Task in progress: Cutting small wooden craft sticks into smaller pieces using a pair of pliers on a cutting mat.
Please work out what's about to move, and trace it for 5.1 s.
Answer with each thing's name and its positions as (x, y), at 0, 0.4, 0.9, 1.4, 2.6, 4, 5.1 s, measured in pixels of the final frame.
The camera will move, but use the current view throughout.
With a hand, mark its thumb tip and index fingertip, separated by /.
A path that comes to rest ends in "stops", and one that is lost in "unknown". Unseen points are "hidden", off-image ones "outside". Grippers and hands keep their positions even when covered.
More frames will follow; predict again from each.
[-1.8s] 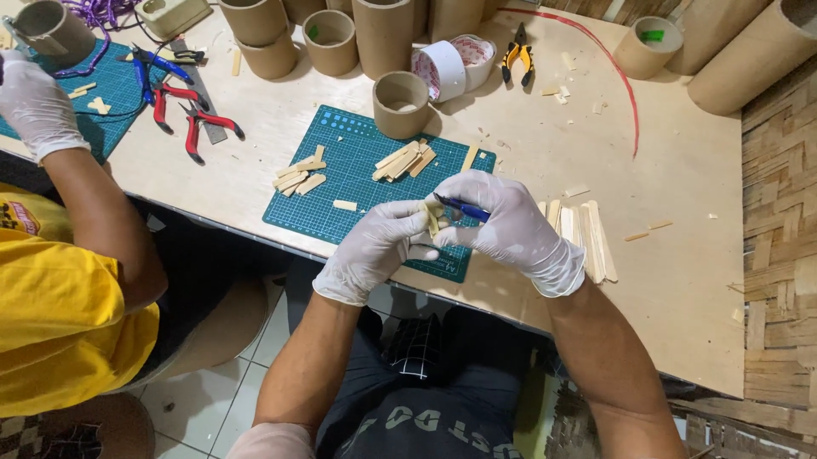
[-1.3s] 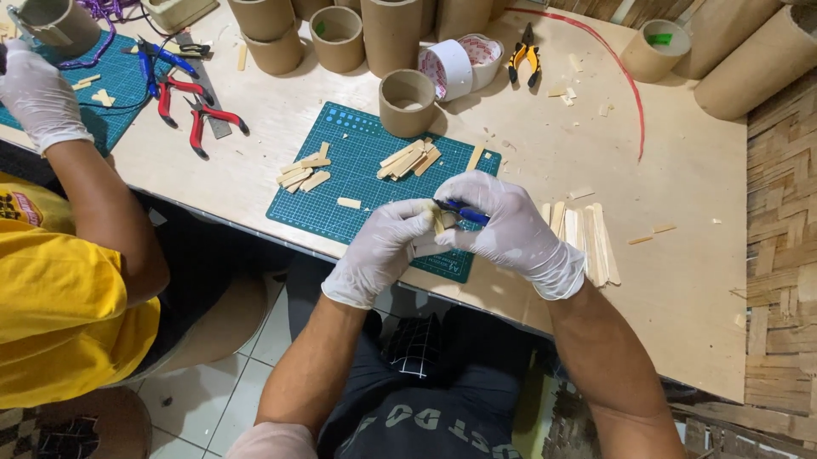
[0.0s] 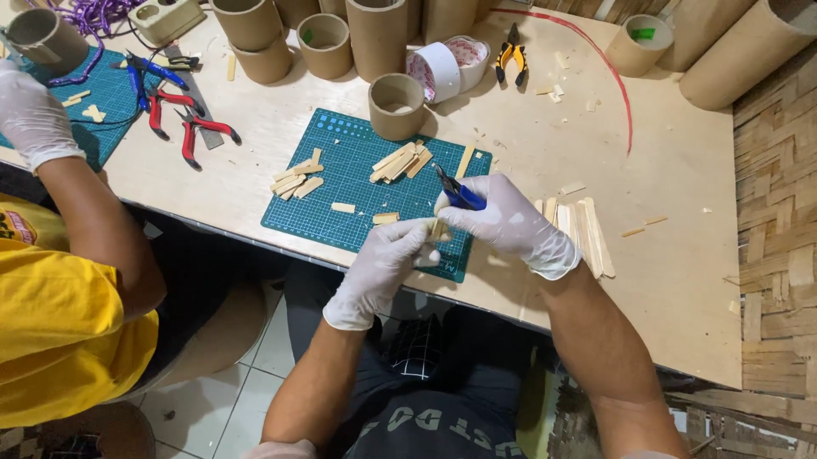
blue-handled cutting pliers: (460, 193) (461, 194) (455, 191) (473, 214) (464, 221) (475, 195) (476, 222)
short wooden craft stick piece: (437, 229) (439, 231) (431, 217) (428, 215) (434, 223) (431, 222) (438, 223)
right hand: (436, 218)/(433, 217) (435, 224)/(439, 223) (432, 213)/(432, 211) (459, 220)/(449, 207) (460, 234)/(454, 216) (455, 208)/(472, 225) (459, 224)/(453, 205)

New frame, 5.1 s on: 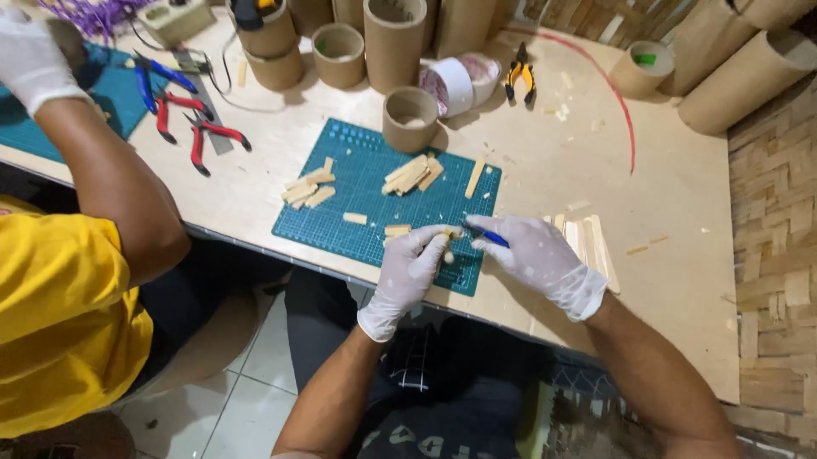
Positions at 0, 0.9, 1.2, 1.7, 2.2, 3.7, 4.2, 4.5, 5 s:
blue-handled cutting pliers: (489, 236) (480, 237) (478, 237) (481, 239) (499, 220) (502, 230) (430, 219) (414, 226) (407, 216)
short wooden craft stick piece: (452, 236) (450, 230) (453, 231) (452, 236) (460, 242) (465, 244) (399, 231) (387, 233) (387, 233)
left hand: (445, 233)/(456, 230) (448, 234)/(458, 230) (448, 234)/(457, 232) (449, 238)/(458, 239) (453, 238)/(464, 241) (465, 258)/(457, 228) (350, 220)/(350, 206) (351, 216)/(349, 207) (362, 224)/(364, 219)
right hand: (473, 238)/(466, 219) (477, 246)/(468, 225) (474, 245)/(478, 234) (473, 250)/(485, 237) (467, 241)/(466, 223) (474, 244)/(474, 229) (413, 233)/(409, 219) (402, 249)/(404, 220) (395, 234)/(391, 218)

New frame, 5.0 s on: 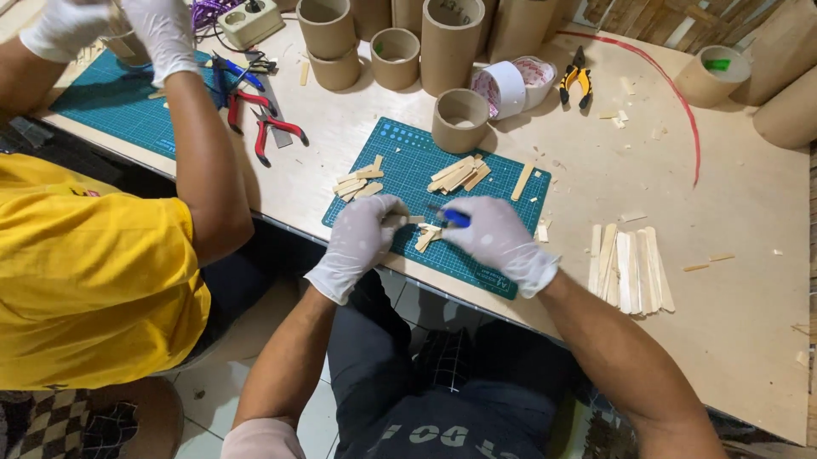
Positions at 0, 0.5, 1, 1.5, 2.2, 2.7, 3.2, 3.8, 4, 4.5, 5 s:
blue-handled cutting pliers: (452, 215) (526, 175) (561, 161) (439, 221) (441, 199) (440, 207) (478, 192) (548, 210) (554, 212) (532, 230) (515, 225)
short wooden craft stick piece: hidden hidden hidden hidden (384, 227) (421, 221) (415, 212) (495, 216) (517, 229) (513, 233) (489, 229)
left hand: (407, 221)/(409, 216) (428, 248)/(429, 215) (365, 180)/(359, 172) (366, 176)/(364, 175) (381, 227)/(394, 222) (408, 226)/(416, 219) (405, 212)/(423, 206) (507, 220)/(507, 196) (524, 228)/(518, 220) (519, 242)/(512, 222) (493, 240)/(488, 232)
right hand: (439, 232)/(436, 216) (512, 179)/(503, 163) (537, 166)/(534, 149) (429, 241)/(428, 213) (439, 212)/(430, 197) (440, 214)/(428, 197) (471, 217)/(459, 205) (526, 228)/(520, 213) (533, 223)/(525, 200) (522, 230)/(510, 195) (500, 235)/(485, 196)

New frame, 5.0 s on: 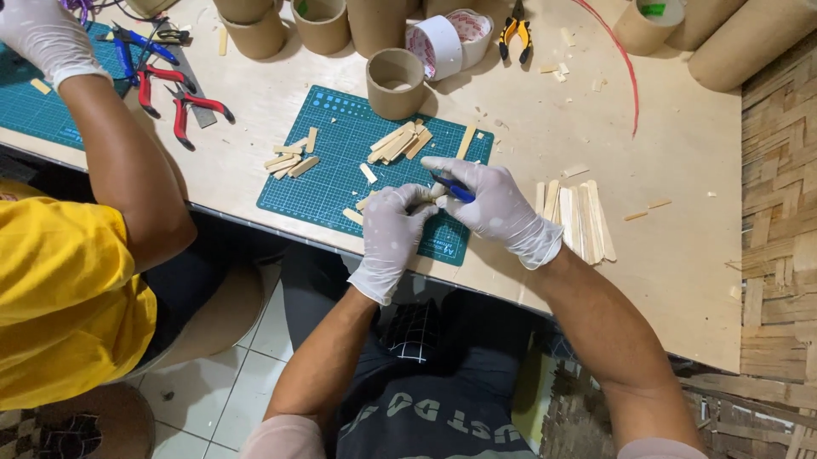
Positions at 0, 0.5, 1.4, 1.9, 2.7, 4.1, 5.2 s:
blue-handled cutting pliers: (456, 189) (459, 187) (481, 174) (488, 179) (453, 213) (492, 175) (490, 201)
short wooden craft stick piece: (431, 195) (440, 201) (457, 207) (440, 188) (433, 216) (429, 181) (443, 188)
left hand: (439, 207)/(432, 199) (440, 212)/(433, 204) (459, 209)/(464, 203) (441, 177)/(454, 181) (442, 199)/(451, 192) (429, 188)/(440, 187) (439, 191)/(450, 193)
right hand: (442, 200)/(422, 160) (444, 207)/(430, 167) (459, 207)/(444, 156) (445, 209)/(452, 136) (441, 223)/(426, 167) (463, 194)/(467, 172) (472, 219)/(466, 192)

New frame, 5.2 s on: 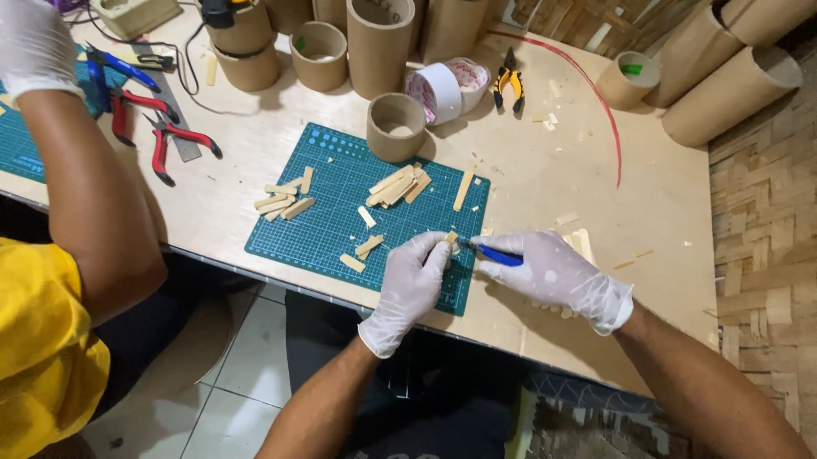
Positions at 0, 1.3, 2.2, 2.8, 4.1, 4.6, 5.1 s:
blue-handled cutting pliers: (497, 254) (484, 249) (476, 239) (476, 245) (472, 244) (516, 221) (559, 205)
short wooden craft stick piece: (451, 240) (447, 239) (447, 239) (442, 240) (452, 248) (455, 251) (376, 245)
left hand: (447, 243)/(457, 244) (446, 245)/(456, 245) (443, 245)/(452, 240) (439, 245)/(448, 239) (448, 252)/(458, 251) (459, 249)/(465, 245) (367, 241)/(364, 240)
right hand: (480, 272)/(471, 243) (466, 274)/(479, 255) (475, 258)/(489, 240) (474, 255)/(472, 236) (475, 255)/(482, 242) (492, 220)/(480, 237) (543, 199)/(526, 209)

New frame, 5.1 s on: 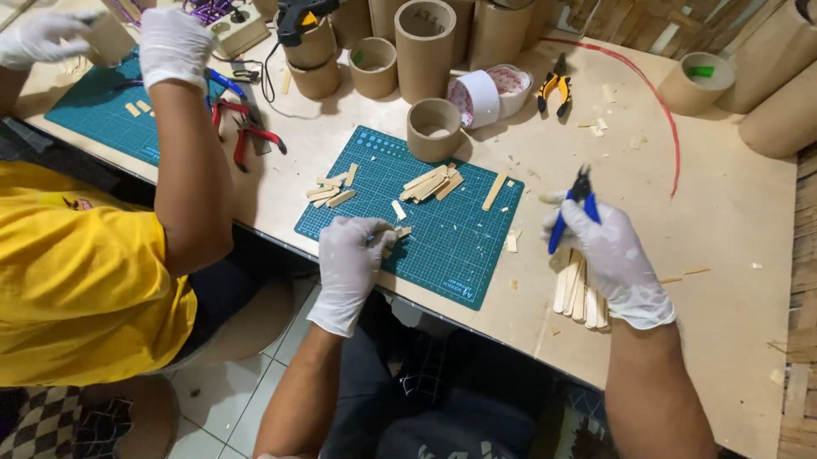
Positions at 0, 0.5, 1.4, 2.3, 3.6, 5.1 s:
blue-handled cutting pliers: (576, 204) (613, 206) (628, 206) (426, 216) (488, 204) (505, 212)
short wooden craft stick piece: hidden hidden hidden (324, 191) (447, 221) (468, 238)
left hand: (393, 228)/(391, 227) (403, 228)/(400, 216) (307, 197)/(310, 189) (331, 206)/(326, 200) (445, 222)/(451, 203) (470, 235)/(482, 236)
right hand: (558, 197)/(543, 207) (629, 178)/(586, 177) (630, 189)/(607, 172) (408, 243)/(410, 224) (463, 225)/(457, 197) (465, 229)/(477, 174)

